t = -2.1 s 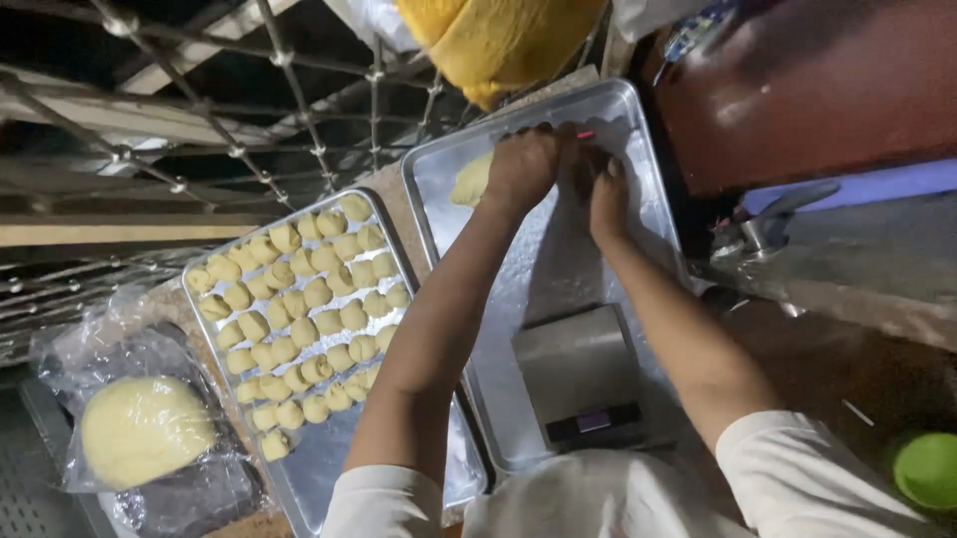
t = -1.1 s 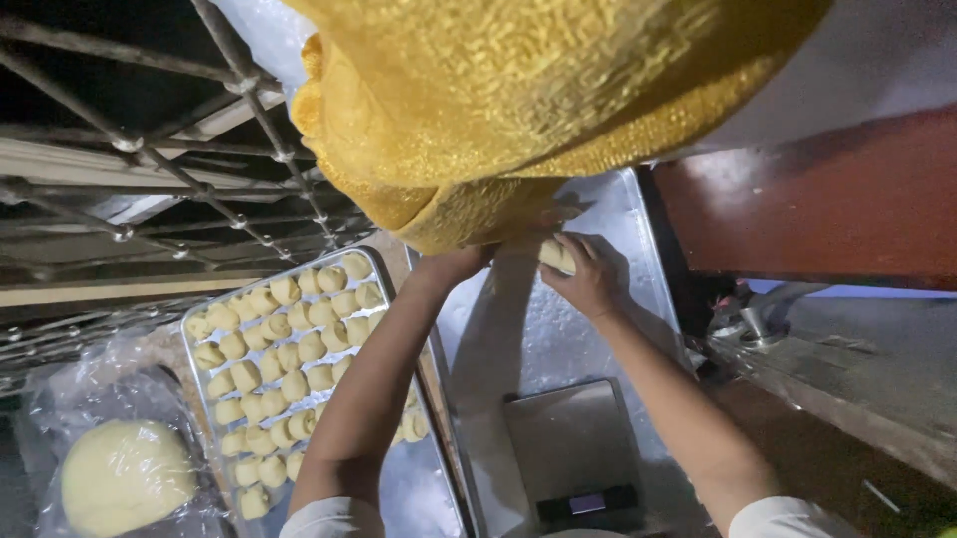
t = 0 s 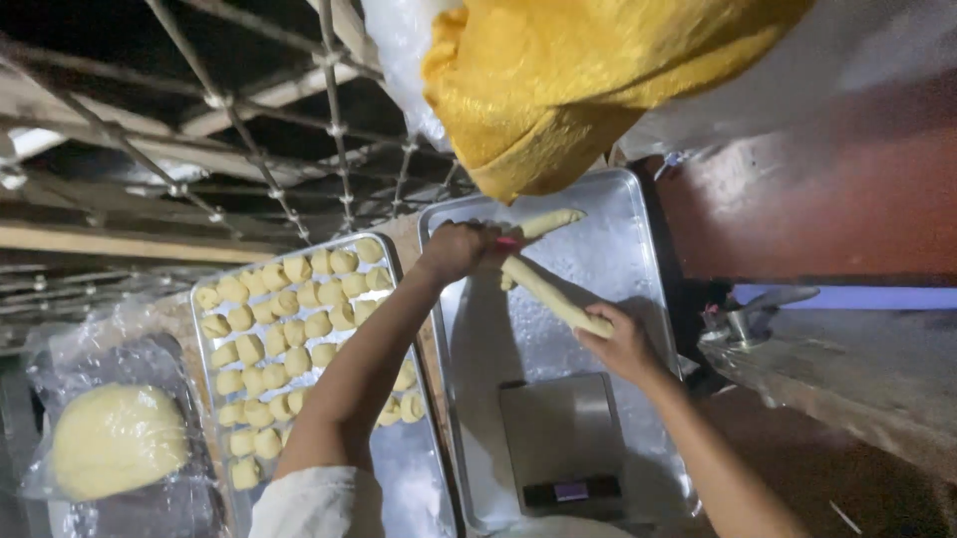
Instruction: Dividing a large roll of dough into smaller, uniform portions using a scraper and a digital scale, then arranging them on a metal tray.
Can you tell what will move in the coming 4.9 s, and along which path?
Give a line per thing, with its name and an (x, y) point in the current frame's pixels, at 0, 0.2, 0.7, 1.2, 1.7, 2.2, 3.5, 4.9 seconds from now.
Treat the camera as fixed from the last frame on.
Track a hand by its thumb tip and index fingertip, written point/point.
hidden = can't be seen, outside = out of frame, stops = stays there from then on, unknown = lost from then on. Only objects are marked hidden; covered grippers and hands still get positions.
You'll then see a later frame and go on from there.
pink plastic dough scraper: (508, 242) (505, 239) (589, 322) (511, 371) (429, 422) (475, 502) (473, 448) (507, 293)
left hand: (492, 248)/(497, 241) (500, 244)/(497, 226) (576, 342)/(576, 322) (635, 336)/(641, 311) (433, 429)/(413, 407) (481, 509)/(470, 484) (474, 452)/(471, 440) (506, 316)/(498, 304)
right hand: (579, 337)/(586, 315) (592, 328)/(598, 310) (629, 370)/(631, 342) (633, 371)/(640, 351) (554, 455)/(560, 409) (619, 454)/(621, 434) (588, 413)/(581, 395) (525, 301)/(515, 292)

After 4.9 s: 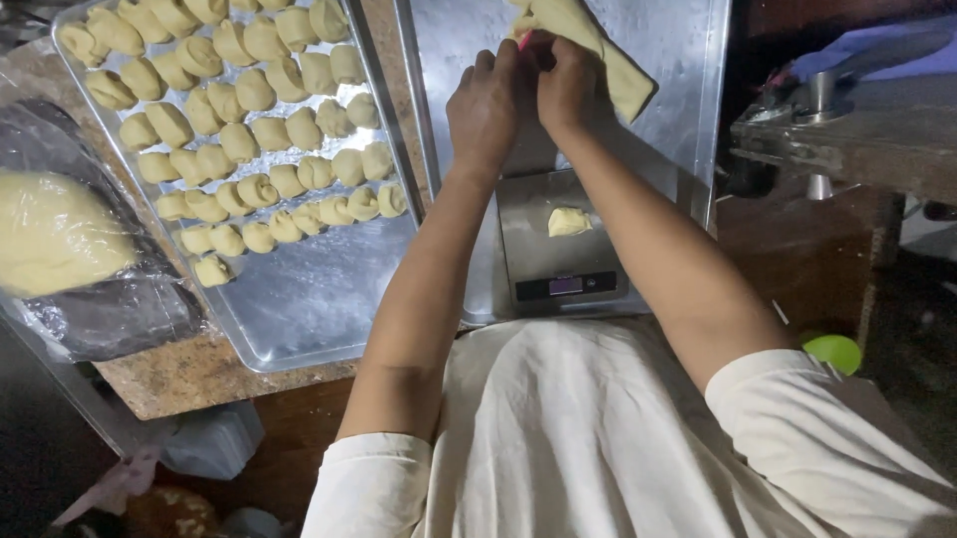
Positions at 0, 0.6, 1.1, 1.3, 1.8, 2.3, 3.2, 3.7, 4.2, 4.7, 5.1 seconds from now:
pink plastic dough scraper: (523, 40) (516, 91) (441, 270) (432, 327) (463, 330) (454, 353) (421, 355) (428, 351) (378, 357) (233, 409) (219, 429)
small dough portion: (568, 223) (568, 223) (565, 230) (566, 229) (565, 240) (562, 234) (557, 229) (559, 213) (518, 240) (292, 283) (245, 270)
left hand: (518, 79)/(508, 60) (481, 128)/(494, 103) (446, 292)/(437, 278) (431, 341)/(430, 332) (464, 340)/(466, 332) (459, 361)/(461, 349) (423, 363)/(426, 348) (427, 360)/(432, 344) (371, 362)/(373, 351) (234, 409)/(227, 400) (217, 431)/(213, 422)
right hand: (543, 62)/(530, 46) (580, 215)/(575, 224) (572, 253)/(586, 240) (589, 238)/(593, 231) (590, 271)/(587, 246) (566, 256)/(572, 243) (564, 269)/(558, 263) (550, 252)/(549, 225) (496, 273)/(510, 248) (261, 335)/(271, 293) (214, 314)/(227, 284)

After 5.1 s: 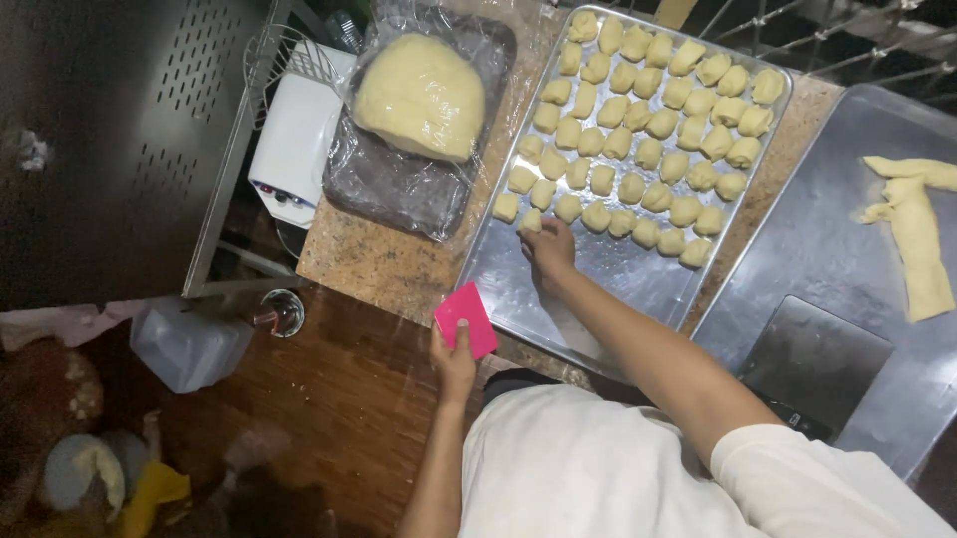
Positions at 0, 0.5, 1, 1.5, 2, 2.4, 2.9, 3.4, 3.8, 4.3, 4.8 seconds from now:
pink plastic dough scraper: (465, 318) (486, 291) (708, 282) outside outside (797, 344) (909, 400) (938, 305) (944, 210) (921, 232) (927, 248)
long thick dough roll: (918, 247) (918, 247) (918, 247) (931, 227) outside stops
small dough portion: hidden hidden hidden (927, 293) outside (827, 359) stops
little dough scrap: (875, 214) (875, 214) (875, 214) (875, 214) (875, 214) (875, 214) (875, 214) (875, 214) (884, 215) (875, 239) (891, 247)
left hand: (469, 318)/(459, 309) (487, 292)/(479, 284) (714, 287)/(708, 267) outside outside (810, 349)/(780, 321) (926, 404)/(904, 389) (940, 305)/(928, 306) (934, 227)/(928, 221) (910, 243)/(906, 233) (897, 261)/(903, 254)
right hand: (520, 232)/(536, 220) (545, 272)/(573, 229) (835, 324)/(845, 312) (942, 300)/outside outside (885, 402)/(935, 335) (941, 418)/outside (928, 338)/(937, 320) (938, 229)/(956, 209) (919, 255)/(925, 239) (914, 266)/(916, 261)

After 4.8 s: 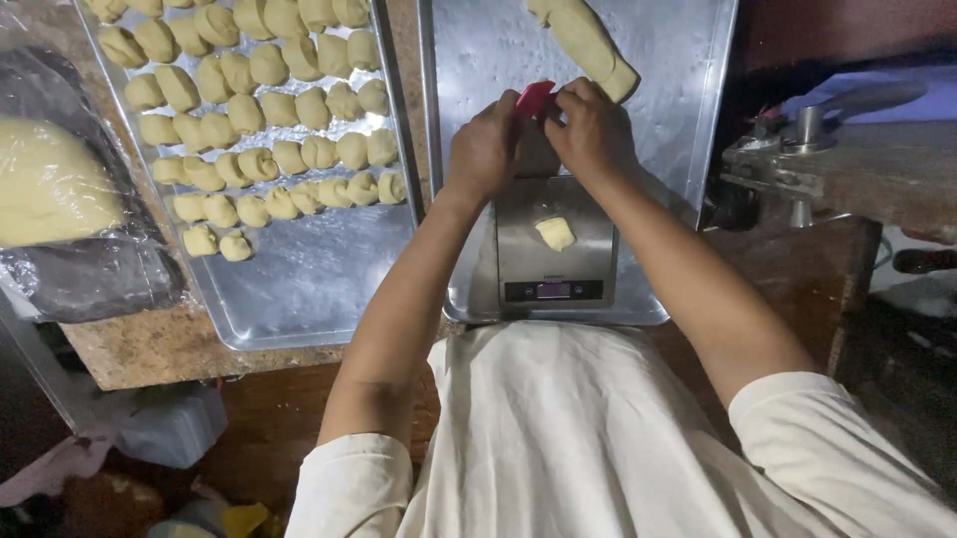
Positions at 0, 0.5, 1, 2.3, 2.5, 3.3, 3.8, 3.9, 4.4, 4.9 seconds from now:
pink plastic dough scraper: (535, 99) (575, 64) (453, 196) (547, 100) (566, 96) (444, 195) (430, 279) (443, 286) (549, 269) (587, 237)
small dough portion: (555, 233) (555, 233) (553, 229) (556, 232) (556, 232) (556, 232) (556, 232) (556, 232) (568, 249) (550, 237)
left hand: (517, 128)/(516, 118) (556, 97)/(555, 75) (454, 208)/(453, 200) (546, 118)/(539, 88) (547, 119)/(555, 105) (444, 205)/(444, 190) (429, 286)/(428, 272) (448, 291)/(447, 276) (548, 282)/(539, 272) (574, 274)/(571, 246)
right hand: (550, 115)/(552, 107) (558, 144)/(566, 138) (548, 251)/(563, 219) (575, 107)/(570, 88) (593, 126)/(584, 121) (561, 273)/(565, 213) (578, 264)/(575, 235) (579, 272)/(574, 249) (583, 262)/(583, 244) (588, 267)/(595, 255)

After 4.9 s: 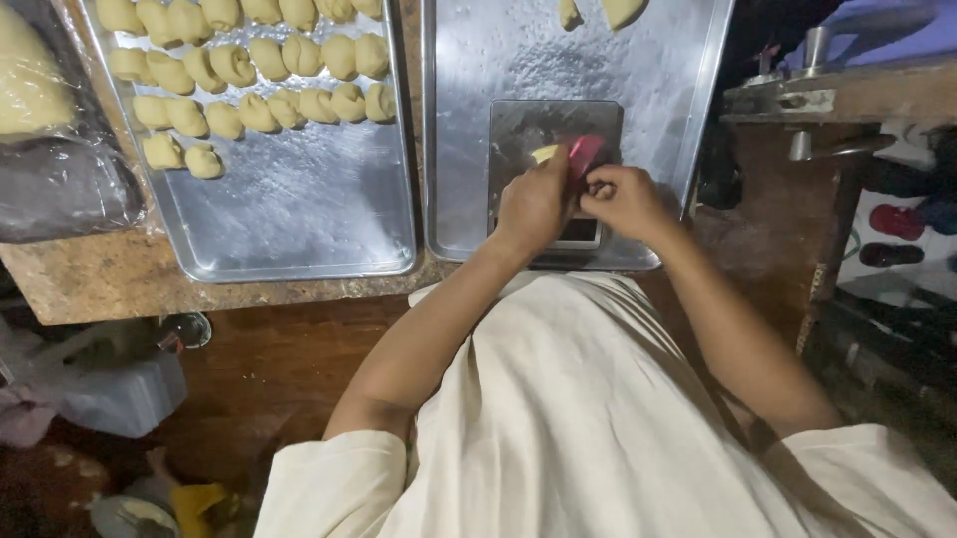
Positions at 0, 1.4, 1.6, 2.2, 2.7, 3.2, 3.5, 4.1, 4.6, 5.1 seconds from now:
pink plastic dough scraper: (585, 154) (445, 184) (428, 211) (437, 214) (546, 138) (396, 238) (212, 241) (218, 226) (241, 233) (449, 66)
long thick dough roll: (622, 10) (622, 10) (622, 10) (622, 10) (622, 10) (622, 10) (622, 10) (622, 10) (622, 10) outside
small dough portion: (546, 154) (533, 150) (535, 147) (526, 162) (555, 160) (451, 219) (307, 180) (222, 166) (230, 161) (230, 161)
left hand: (569, 195)/(568, 164) (444, 186)/(438, 166) (425, 213)/(421, 200) (442, 213)/(439, 201) (518, 157)/(534, 124) (393, 237)/(393, 218) (202, 238)/(196, 233) (217, 219)/(213, 215) (222, 228)/(225, 226) (449, 70)/(447, 62)
right hand: (580, 200)/(587, 190) (528, 138)/(531, 134) (527, 135)/(521, 125) (527, 188)/(516, 153) (559, 168)/(569, 159) (438, 212)/(449, 205) (282, 176)/(295, 162) (182, 172)/(210, 162) (183, 190)/(205, 153) (607, 23)/outside

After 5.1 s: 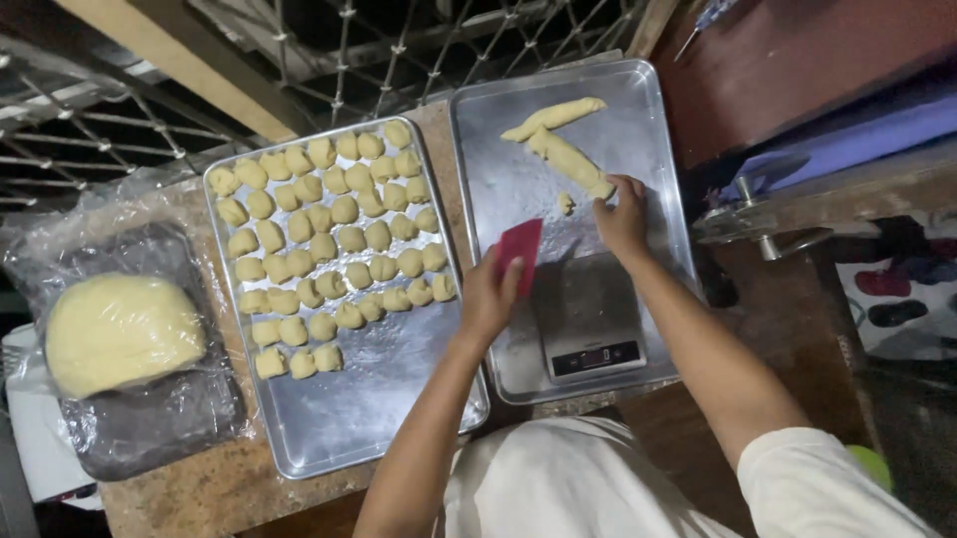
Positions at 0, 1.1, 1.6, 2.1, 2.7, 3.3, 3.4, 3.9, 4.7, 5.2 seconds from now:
pink plastic dough scraper: (517, 254) (513, 296) (577, 347) (589, 290) (573, 192) (562, 200) (543, 213) (509, 337) (519, 325) (501, 310)
left hand: (520, 256)/(513, 252) (517, 297)/(498, 285) (590, 348)/(577, 335) (587, 302)/(587, 296) (556, 212)/(559, 210) (548, 225)/(556, 212) (541, 228)/(541, 224) (514, 341)/(511, 332) (524, 330)/(519, 319) (506, 316)/(500, 304)
right hand: (599, 202)/(610, 179) (597, 320)/(578, 286) (649, 316)/(645, 307) (637, 288)/(631, 280) (580, 210)/(580, 214) (600, 253)/(591, 250) (597, 287)/(590, 290) (615, 284)/(611, 280) (605, 320)/(587, 308) (565, 281)/(565, 284)

